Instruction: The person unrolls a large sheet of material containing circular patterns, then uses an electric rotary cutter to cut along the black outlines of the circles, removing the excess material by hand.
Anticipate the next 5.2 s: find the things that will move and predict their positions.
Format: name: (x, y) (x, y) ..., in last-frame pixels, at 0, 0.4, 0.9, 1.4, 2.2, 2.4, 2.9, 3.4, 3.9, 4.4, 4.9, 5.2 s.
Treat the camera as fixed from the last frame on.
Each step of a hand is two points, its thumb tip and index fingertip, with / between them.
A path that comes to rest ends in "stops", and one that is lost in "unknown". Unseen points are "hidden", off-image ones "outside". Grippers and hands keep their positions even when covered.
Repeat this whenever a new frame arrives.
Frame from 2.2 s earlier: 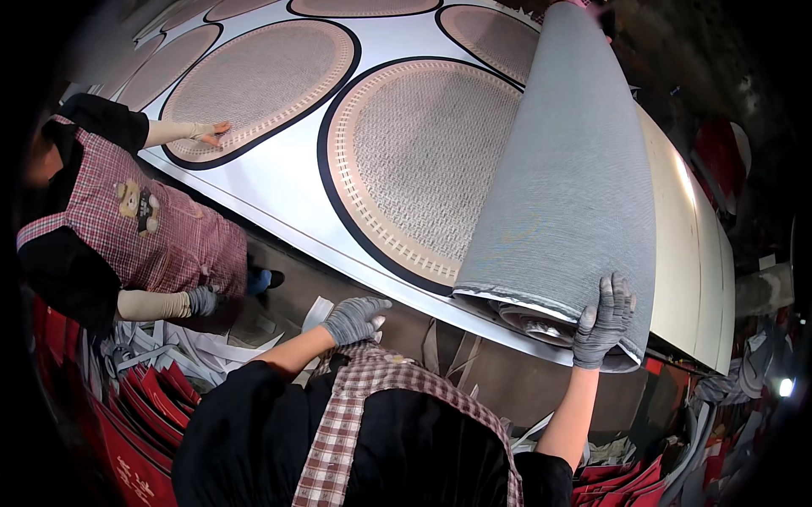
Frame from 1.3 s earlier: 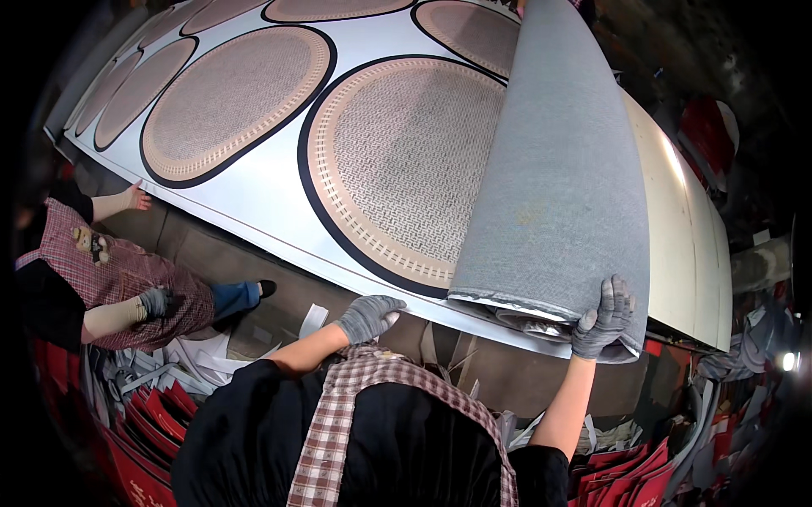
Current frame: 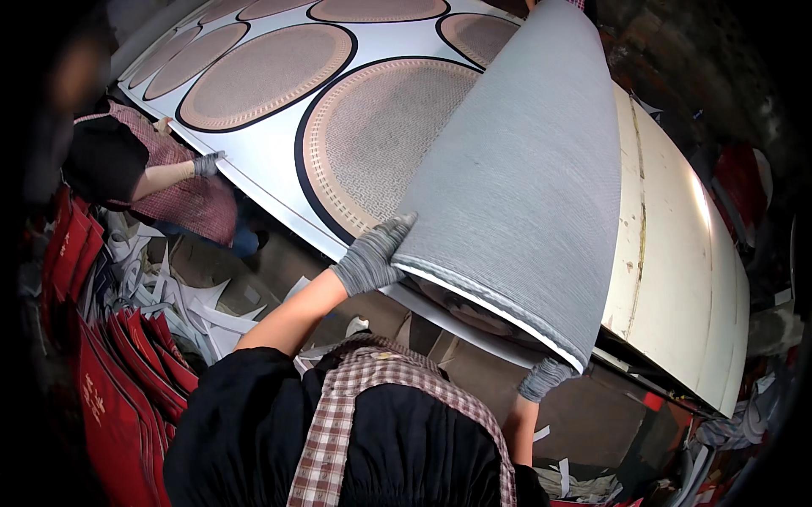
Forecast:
large gray-backed roll of sheet material with circular patterns: (530, 177) (541, 182) (583, 160) (654, 257) (689, 328) (695, 340) (710, 353) (712, 350) (719, 362) (722, 378) (724, 390) (726, 388)
left hand: (407, 266)/(412, 214) (445, 307)/(480, 252) (414, 312)/(432, 307) (374, 289)/(380, 281) (615, 393)/(643, 368) (651, 403)/(676, 386) (691, 410)/(700, 403) (633, 390)/(652, 367) (683, 411)/(685, 403) (707, 436)/(714, 425) (698, 417)/(705, 402) (704, 419)/(711, 405)
right hand: (566, 343)/(587, 342) (572, 361)/(579, 358) (508, 307)/(546, 295) (673, 378)/(693, 383) (602, 473)/(611, 469) (616, 474)/(622, 469) (628, 469)/(631, 464) (681, 419)/(701, 408) (671, 432)/(669, 433) (674, 445)/(675, 441) (707, 435)/(719, 424) (708, 421)/(718, 409)

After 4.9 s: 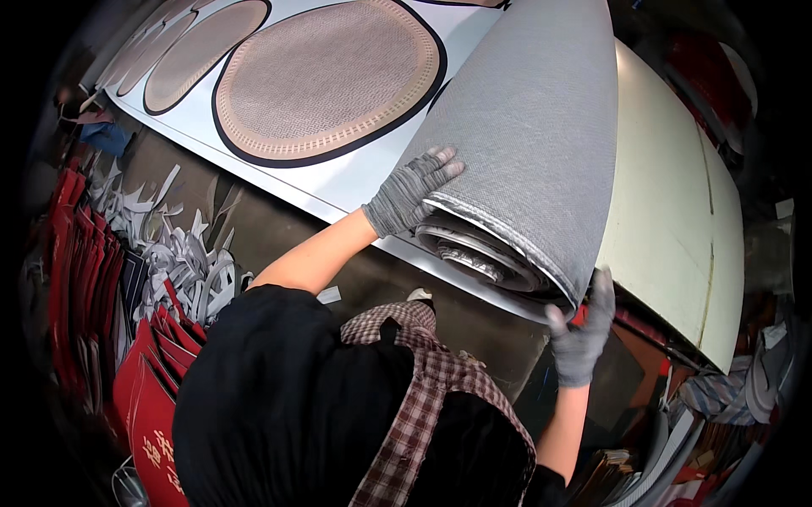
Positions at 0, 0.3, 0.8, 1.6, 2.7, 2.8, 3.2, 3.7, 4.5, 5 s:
large gray-backed roll of sheet material with circular patterns: (539, 139) (540, 130) (621, 172) (691, 279) (727, 304) (728, 302) (736, 336) (741, 339) (724, 313) (739, 335)
left hand: (444, 209)/(455, 166) (480, 220)/(493, 179) (602, 336)/(631, 320) (684, 355)/(695, 346) (712, 390)/(719, 380) (717, 388)/(725, 381) (724, 348)/(720, 335) (715, 352)/(710, 340) (680, 354)/(677, 348) (717, 366)/(710, 363)
right hand: (553, 304)/(599, 274) (543, 255)/(556, 207) (644, 344)/(639, 346) (661, 406)/(669, 402) (700, 396)/(711, 394) (705, 394)/(715, 391) (711, 409)/(719, 407) (723, 390)/(733, 372) (704, 366)/(701, 355) (733, 380)/(733, 367)

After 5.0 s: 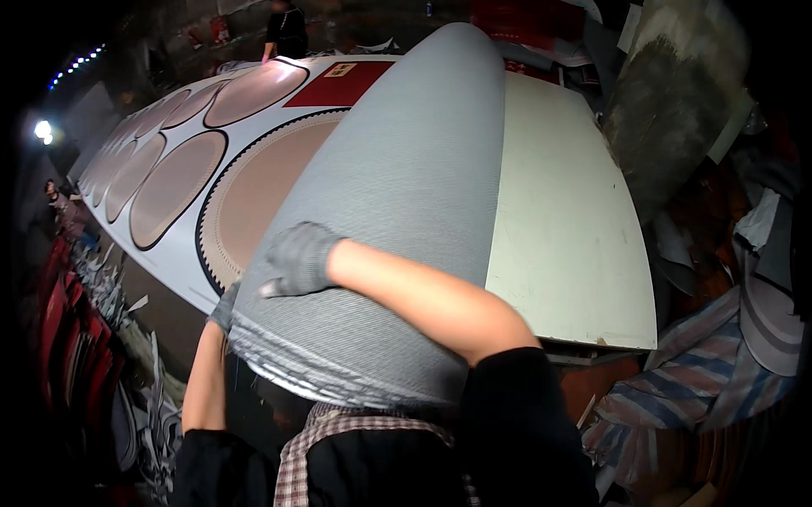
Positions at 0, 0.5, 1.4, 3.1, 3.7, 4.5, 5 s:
large gray-backed roll of sheet material with circular patterns: (400, 203) (549, 261) (558, 241) (563, 135) (563, 135) (282, 189) (254, 162)
left hand: (239, 275)/(262, 283) (565, 440)/(574, 378) (551, 394)/(562, 344) (239, 483)/(239, 481) (206, 436)/(209, 433) (198, 435)/(202, 433) (172, 415)/(176, 414)
right hand: (272, 293)/(287, 264) (609, 365)/(611, 353) (649, 430)/(655, 406) (252, 363)/(258, 357) (266, 338)/(282, 329) (211, 245)/(219, 242) (236, 259)/(242, 259)

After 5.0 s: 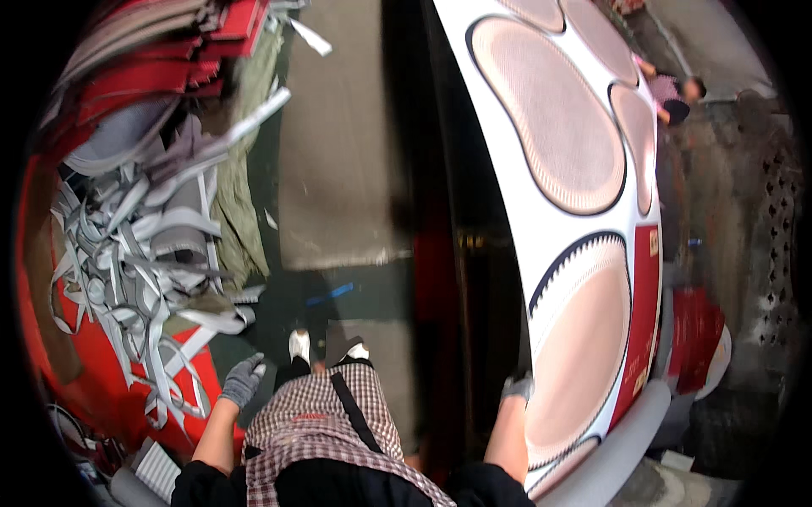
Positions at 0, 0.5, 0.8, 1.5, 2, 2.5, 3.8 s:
large gray-backed roll of sheet material with circular patterns: (622, 450) (674, 362) stops
left hand: (261, 367)/(259, 356) (267, 258)/(263, 250) (251, 191)/(246, 185) outside outside outside outside
right hand: (529, 371)/(526, 365) (462, 258)/(459, 262) (439, 124)/(455, 131) (420, 51)/(420, 59) (438, 48)/(434, 57) (415, 70)/(411, 73) (432, 0)/(428, 6)

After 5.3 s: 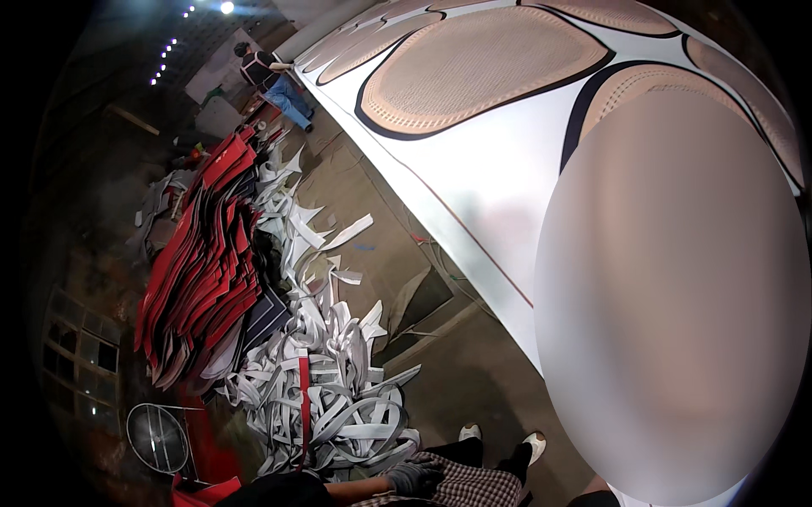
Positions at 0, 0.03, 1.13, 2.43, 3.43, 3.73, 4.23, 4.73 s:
left hand: (433, 485)/(441, 473) (435, 486)/(442, 475) outside/(486, 500) unknown
right hand: (563, 436)/(563, 439) (567, 438)/(567, 441) outside/(456, 506) unknown

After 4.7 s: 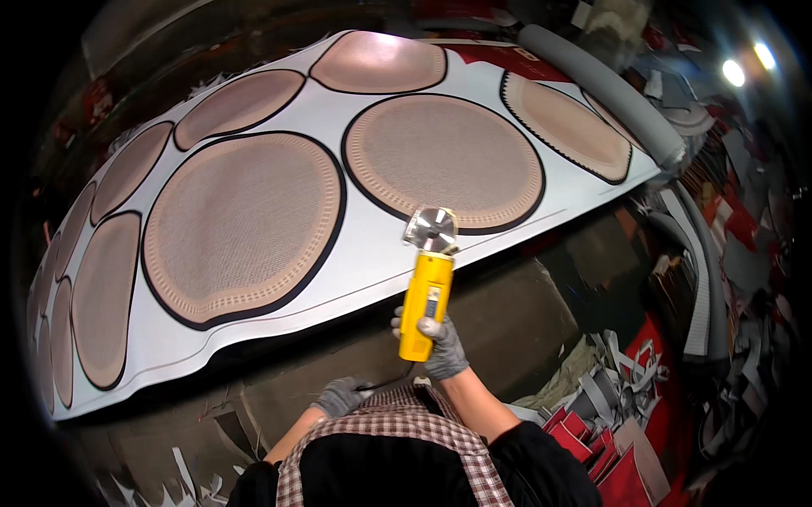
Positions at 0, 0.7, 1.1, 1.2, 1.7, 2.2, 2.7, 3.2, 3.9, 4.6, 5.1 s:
yellow electric rotary cutter: (428, 289) (597, 281) (599, 283) (596, 275) (570, 212) (606, 210) (622, 233) (603, 251) (592, 246) (593, 235) (590, 239)
left hand: (373, 393)/(369, 383) (442, 340)/(432, 336) (469, 323)/(464, 322) (468, 320)/(463, 317) (472, 299)/(462, 305) (551, 277)/(539, 281) (583, 273)/(572, 275) stops
right hand: (425, 322)/(412, 299) (596, 302)/(585, 291) (600, 298)/(589, 289) (598, 290)/(585, 283) (580, 224)/(563, 223) (613, 216)/(601, 211) (628, 242)/(622, 237) (610, 268)/(609, 259) (596, 260)/(597, 253) (597, 250)/(598, 242) (594, 254)/(597, 245)

